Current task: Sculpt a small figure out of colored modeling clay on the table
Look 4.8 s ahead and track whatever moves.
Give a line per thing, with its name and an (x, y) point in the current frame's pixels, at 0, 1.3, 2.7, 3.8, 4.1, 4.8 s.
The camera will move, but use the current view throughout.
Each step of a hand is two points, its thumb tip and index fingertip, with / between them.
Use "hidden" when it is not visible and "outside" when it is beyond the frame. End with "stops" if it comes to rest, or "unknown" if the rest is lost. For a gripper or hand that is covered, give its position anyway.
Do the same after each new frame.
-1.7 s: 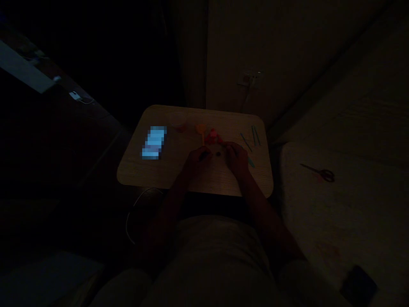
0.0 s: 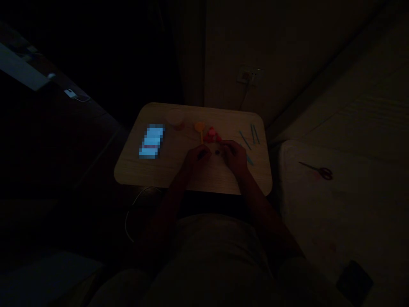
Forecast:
right hand: (224, 146)/(220, 144) (221, 149)/(222, 147) (219, 149)/(223, 152) stops

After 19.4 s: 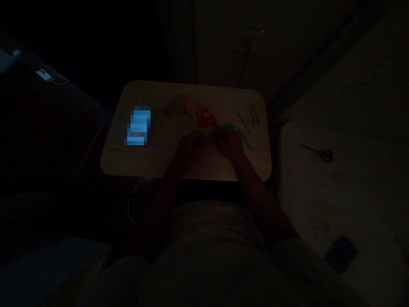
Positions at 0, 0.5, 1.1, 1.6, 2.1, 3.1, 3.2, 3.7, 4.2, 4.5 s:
small dark clay piece: (211, 136) (212, 136) (210, 138) (209, 140) (208, 140) (203, 137) (203, 137) (203, 137) (201, 137) (200, 132)
left hand: (206, 141)/(205, 143) (201, 143)/(204, 141) (206, 141)/(204, 140) (210, 144)/(207, 140) (209, 142)/(208, 139) (206, 139)/(204, 136) (205, 139)/(204, 136) (205, 138)/(204, 135) (202, 134)/(203, 140) (202, 136)/(202, 131)
right hand: (211, 136)/(209, 135) (211, 134)/(210, 136) (209, 138)/(210, 141) (207, 139)/(210, 142) (208, 138)/(211, 143) (217, 132)/(219, 129) (217, 131)/(219, 129) (217, 132)/(218, 125) (219, 128)/(215, 136) (214, 134)/(211, 133)

